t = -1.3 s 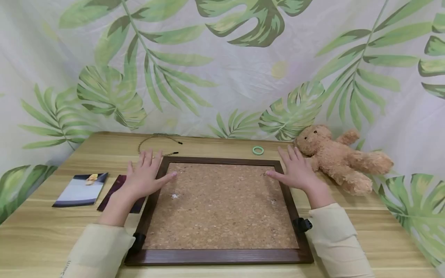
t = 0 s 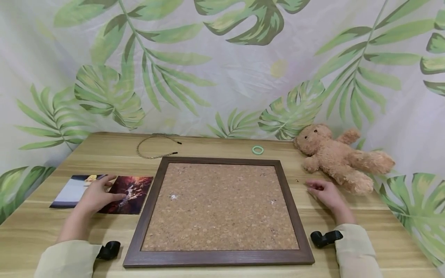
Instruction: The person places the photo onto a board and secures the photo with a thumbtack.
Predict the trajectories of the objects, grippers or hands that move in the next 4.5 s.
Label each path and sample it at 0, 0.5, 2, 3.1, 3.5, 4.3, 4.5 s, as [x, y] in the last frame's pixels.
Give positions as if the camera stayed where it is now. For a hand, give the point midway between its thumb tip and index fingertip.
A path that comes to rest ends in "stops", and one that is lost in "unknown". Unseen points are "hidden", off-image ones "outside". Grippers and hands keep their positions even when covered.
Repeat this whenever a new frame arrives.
dark red photo: [127, 195] [126, 195] [175, 162] [256, 178] [256, 183] stops
small thumbtack: [306, 185] [307, 186] [298, 154] [281, 149] [269, 155] [263, 167] [263, 167]
left hand: [116, 184] [113, 187] [155, 151] [234, 168] [237, 173] stops
right hand: [297, 184] [298, 187] [288, 154] [271, 149] [262, 155] [255, 166] [255, 166]

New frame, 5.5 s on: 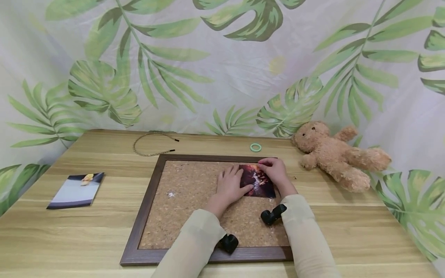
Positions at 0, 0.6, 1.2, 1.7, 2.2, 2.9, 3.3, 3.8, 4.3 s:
right hand: [249, 164] [248, 164] [247, 166] [247, 166] [247, 166] [247, 166] [246, 166] [258, 154] [282, 160]

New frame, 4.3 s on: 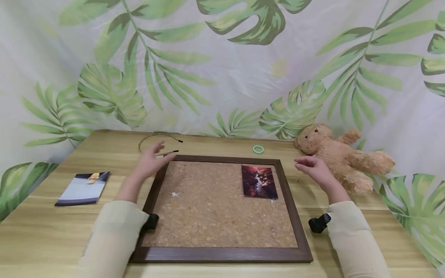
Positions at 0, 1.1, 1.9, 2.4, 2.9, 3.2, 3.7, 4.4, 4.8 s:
light blue photo with yellow figure: [83, 189] [87, 188] [93, 189] [110, 179] [127, 169] [155, 165] [181, 171] [186, 176] [185, 176]
small thumbtack: [298, 181] [298, 180] [297, 180] [297, 180] [296, 169] [286, 160] [269, 157] [211, 163] [200, 173]
left hand: [162, 146] [74, 179] [76, 185] unknown
right hand: [285, 162] [289, 177] [288, 179] [289, 179] [287, 168] [278, 160] [260, 157] [204, 164] [192, 174]

